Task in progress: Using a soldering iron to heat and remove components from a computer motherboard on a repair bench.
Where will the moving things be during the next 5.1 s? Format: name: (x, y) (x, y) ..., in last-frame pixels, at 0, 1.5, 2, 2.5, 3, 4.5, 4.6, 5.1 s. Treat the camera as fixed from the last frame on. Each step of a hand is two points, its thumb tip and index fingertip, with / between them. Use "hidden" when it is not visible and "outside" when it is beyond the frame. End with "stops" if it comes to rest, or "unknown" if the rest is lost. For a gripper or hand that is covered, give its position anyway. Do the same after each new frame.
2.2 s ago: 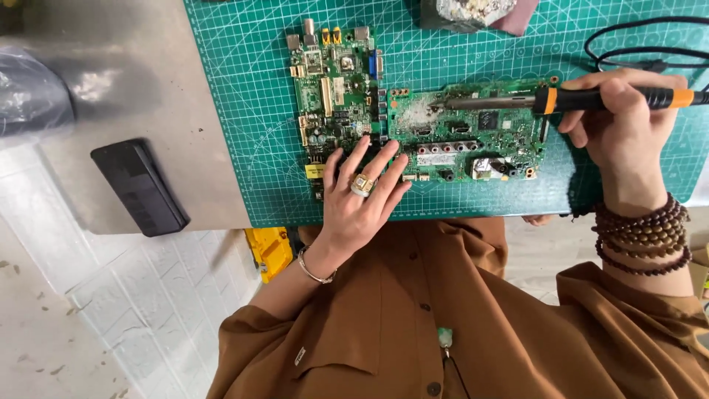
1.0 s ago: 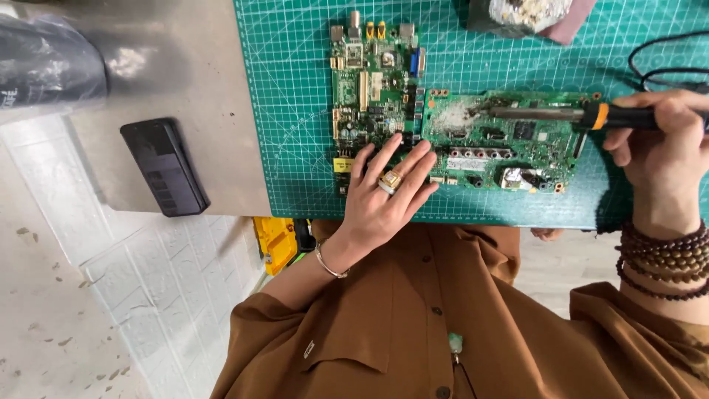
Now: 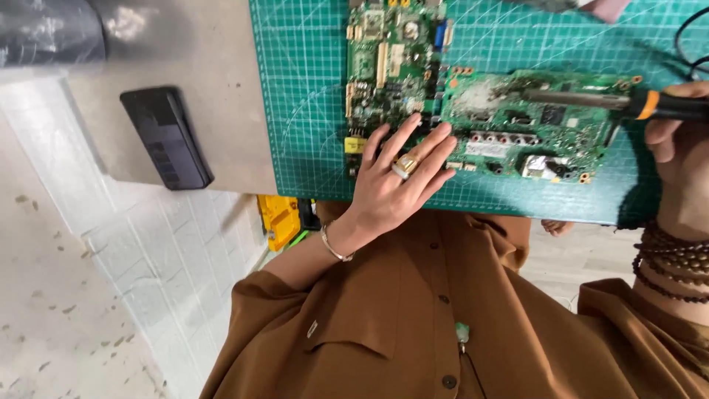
black and orange soldering iron: (657, 105) (651, 119) (649, 119) (645, 120) (642, 129) (628, 120) (633, 114) (632, 112)
right hand: outside/(669, 94) outside/(667, 113) outside/(665, 118) outside/(664, 111) outside/(661, 120) (685, 117)/(650, 115) (687, 118)/(653, 114) (690, 111)/(653, 104)

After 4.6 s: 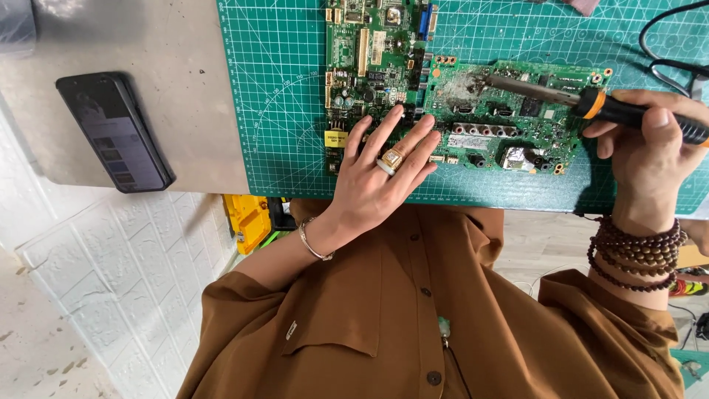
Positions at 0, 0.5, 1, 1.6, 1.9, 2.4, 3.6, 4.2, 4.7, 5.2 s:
black and orange soldering iron: (604, 106) (602, 104) (599, 106) (594, 111) (591, 111) (594, 106) (592, 102) (588, 107) (595, 109) (603, 112)
right hand: (653, 109)/(621, 106) (656, 102)/(620, 97) (652, 101)/(611, 93) (646, 104)/(606, 98) (640, 105)/(603, 96) (644, 103)/(606, 96) (640, 104)/(602, 93) (632, 106)/(599, 97) (643, 104)/(603, 97) (661, 102)/(615, 101)

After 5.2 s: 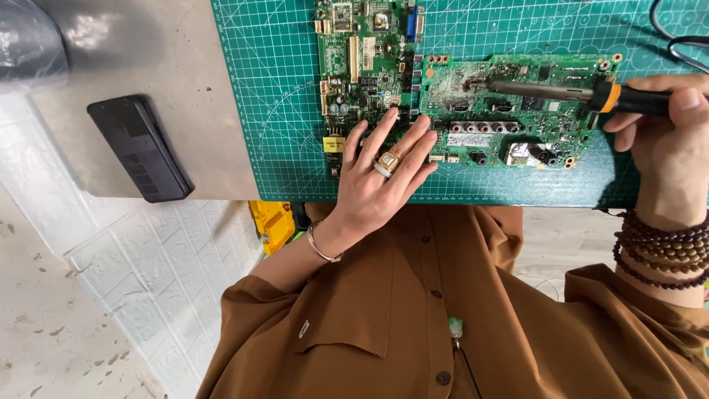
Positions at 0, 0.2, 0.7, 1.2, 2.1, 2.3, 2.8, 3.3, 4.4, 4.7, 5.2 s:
black and orange soldering iron: (618, 99) (609, 100) (617, 102) (614, 97) (621, 99) (626, 98) (623, 86) (641, 17) (589, 81) (585, 86) (582, 110)
black smartphone: (140, 149) (140, 149) (140, 149) (140, 149) (140, 149) (140, 149) (140, 149) (140, 149) (144, 150) (178, 133) (416, 111)
left hand: (435, 158)/(432, 134) (436, 158)/(433, 134) (436, 159)/(433, 134) (435, 159)/(432, 134) (437, 160)/(433, 135) (436, 159)/(433, 134) (445, 158)/(438, 134) (423, 215)/(411, 205) (185, 183)/(95, 174) (227, 177)/(128, 185) (434, 195)/(340, 166)
right hand: (681, 85)/(632, 85) (671, 86)/(625, 87) (678, 89)/(630, 87) (676, 88)/(631, 81) (686, 91)/(641, 85) (689, 88)/(644, 85) (687, 70)/(647, 84) (694, 21)/(670, 6) (671, 114)/(703, 77) (661, 106)/(704, 84) (444, 218)/(442, 140)

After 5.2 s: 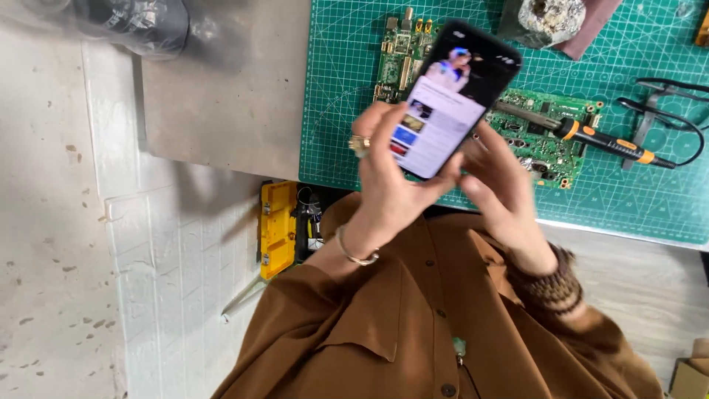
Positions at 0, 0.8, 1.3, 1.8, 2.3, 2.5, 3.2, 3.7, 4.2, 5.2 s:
black smartphone: (452, 100) (475, 108) (479, 115) (478, 121) (481, 123) stops
left hand: (459, 162)/(399, 111) (372, 125)/(372, 118) (399, 148)/(405, 127) (418, 187)/(417, 162) (422, 197)/(413, 187) (429, 200)/(417, 188) (431, 203)/(418, 190) (424, 195)/(409, 186) stops
right hand: (467, 174)/(470, 120) (460, 154)/(476, 98) (470, 158)/(481, 106) (475, 170)/(485, 111) (477, 174)/(487, 124) (475, 178)/(487, 123) (469, 179)/(486, 119) (473, 160)/(482, 120) (475, 163)/(485, 120) (474, 163)/(489, 123)

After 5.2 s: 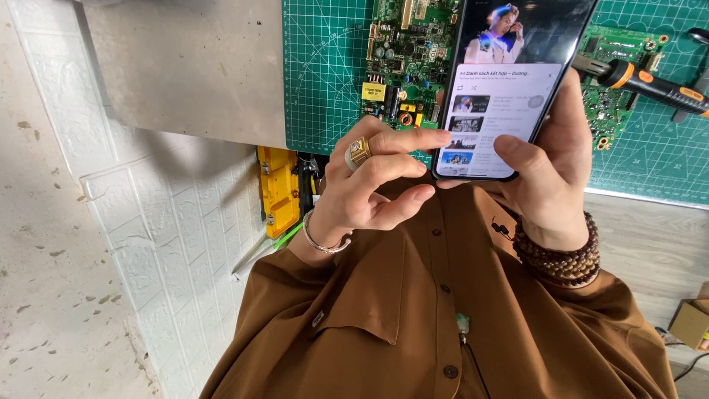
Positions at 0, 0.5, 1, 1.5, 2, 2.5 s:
left hand: (431, 186)/(417, 169) (436, 186)/(426, 172) (445, 187)/(431, 174) (442, 184)/(430, 171) (422, 189)/(425, 174) (406, 175)/(427, 165)
right hand: (500, 134)/(523, 79) (491, 150)/(522, 64) (486, 152)/(522, 69) (491, 141)/(520, 70) (479, 150)/(519, 69) (472, 148)/(517, 71)

